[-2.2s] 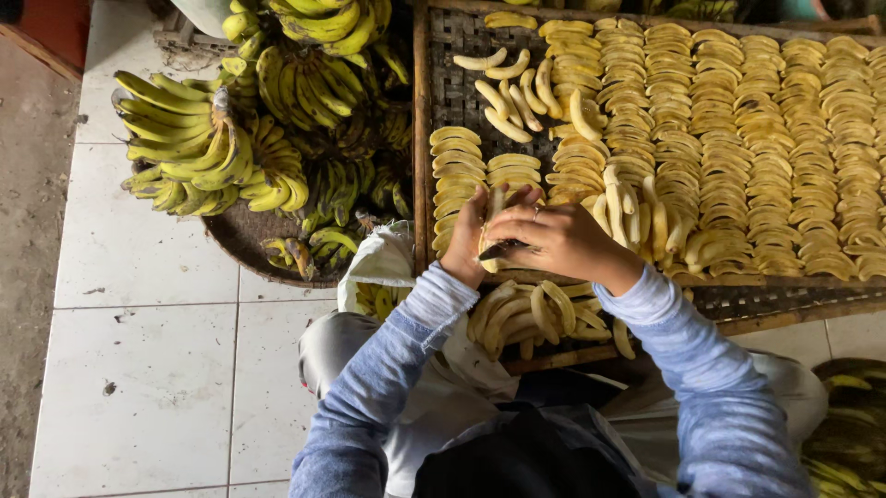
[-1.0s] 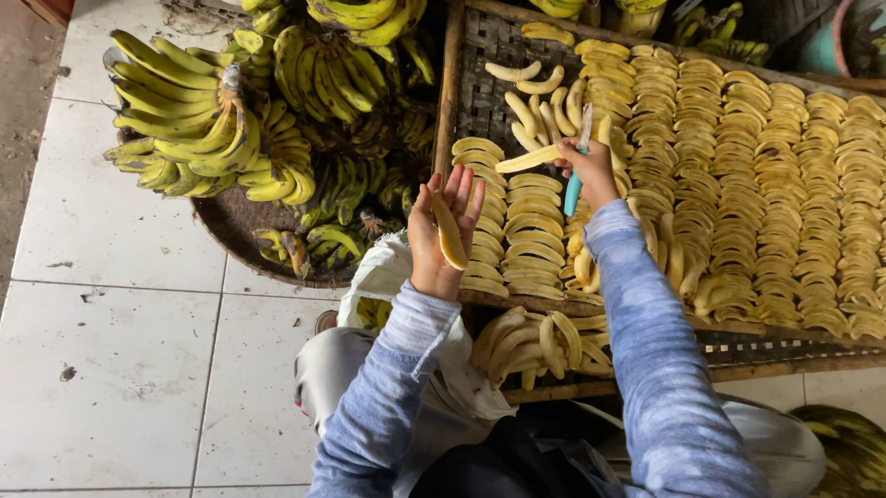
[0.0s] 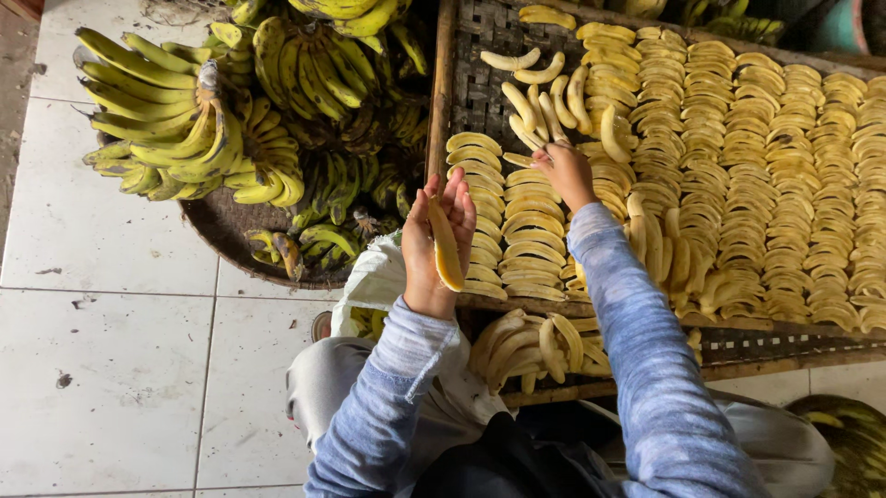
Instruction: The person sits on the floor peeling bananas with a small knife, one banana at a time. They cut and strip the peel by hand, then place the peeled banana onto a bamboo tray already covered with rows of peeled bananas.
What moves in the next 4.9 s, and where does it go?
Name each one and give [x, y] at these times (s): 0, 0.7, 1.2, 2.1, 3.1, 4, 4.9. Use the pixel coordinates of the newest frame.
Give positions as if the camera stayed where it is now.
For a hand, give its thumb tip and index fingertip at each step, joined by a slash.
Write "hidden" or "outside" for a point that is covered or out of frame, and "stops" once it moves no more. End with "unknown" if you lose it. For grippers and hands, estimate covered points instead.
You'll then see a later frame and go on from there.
small knife with teal handle: [551, 162] [525, 150] [577, 157] [559, 149] [565, 160] [573, 158] [569, 150]
flat banana slice: [444, 245] [455, 246] [455, 245] [456, 249] [465, 240] stops
left hand: [418, 191]/[436, 179] [431, 190]/[448, 179] [431, 190]/[448, 178] [434, 190]/[449, 181] stops
right hand: [522, 157]/[530, 148] [521, 151]/[519, 130] [556, 154]/[561, 150] [537, 144]/[550, 146] [515, 152]/[516, 145] [551, 160]/[563, 150] [553, 153]/[558, 150]

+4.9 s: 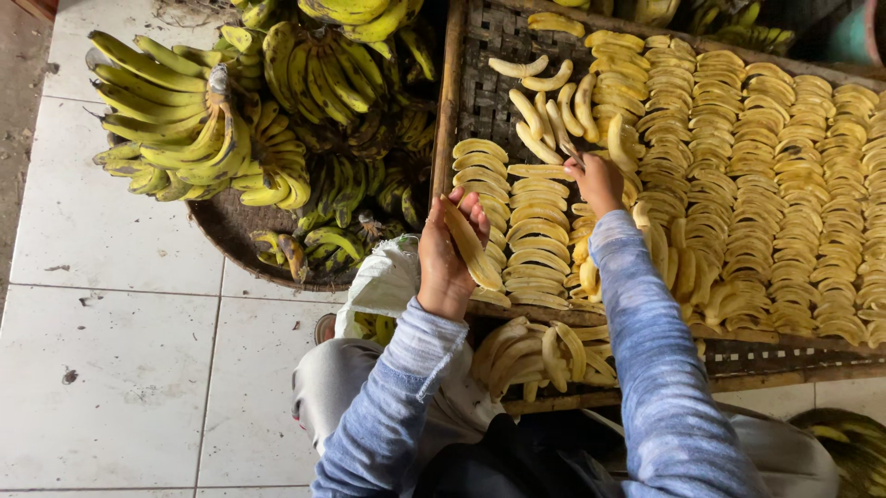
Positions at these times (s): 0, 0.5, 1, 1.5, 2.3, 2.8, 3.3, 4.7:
small knife with teal handle: [574, 156] [568, 158] [592, 174] [588, 155] [743, 279] [523, 238] [558, 125] [589, 209]
flat banana slice: [469, 245] [470, 245] [469, 244] [470, 237] [477, 244] [488, 235] [493, 230] [507, 234]
whole peeled banana: [526, 111] [526, 111] [526, 111] [527, 101] [533, 106] [533, 106] [532, 108] [698, 179]
whole peeled banana: [536, 145] [536, 145] [531, 138] [536, 123] hidden hidden hidden hidden
left hand: [434, 197]/[458, 189] [437, 199]/[461, 192] [436, 198]/[461, 191] [440, 201]/[464, 194] [430, 192]/[454, 183] [441, 203]/[454, 188] [449, 207]/[464, 201] [475, 213]/[488, 206]
right hand: [559, 159]/[564, 156] [557, 164]/[559, 160] [523, 143]/[548, 118] [532, 139]/[543, 82] [671, 219]/[701, 214] [486, 241]/[479, 225] [527, 119]/[551, 115] [555, 200]/[551, 202]

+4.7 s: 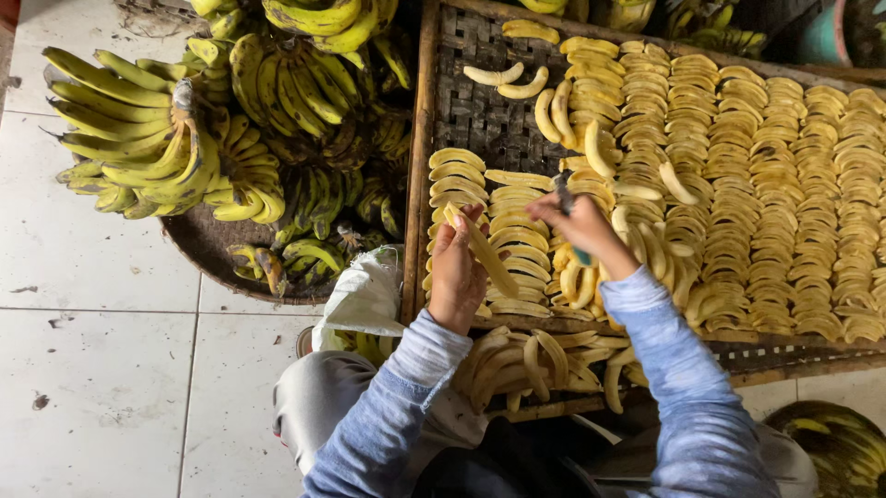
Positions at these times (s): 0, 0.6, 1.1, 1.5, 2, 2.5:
small knife with teal handle: [570, 214] [537, 139] [537, 141] [601, 102] [489, 73] hidden
flat banana slice: [482, 250] [521, 160] [523, 159] [514, 158] [514, 158] hidden
whole peeled banana: [493, 76] [493, 76] [493, 76] [493, 76] [487, 74] [465, 145]
left hand: [456, 222]/[470, 214] [437, 212]/[436, 202] [442, 217]/[443, 208] [447, 221]/[449, 211] [436, 225]/[438, 219] [415, 206]/[427, 198]
right hand: [536, 207]/[533, 208] [511, 160]/[504, 153] [511, 163]/[512, 143] [571, 101]/[574, 98] [478, 78]/[490, 45] [459, 167]/[454, 148]

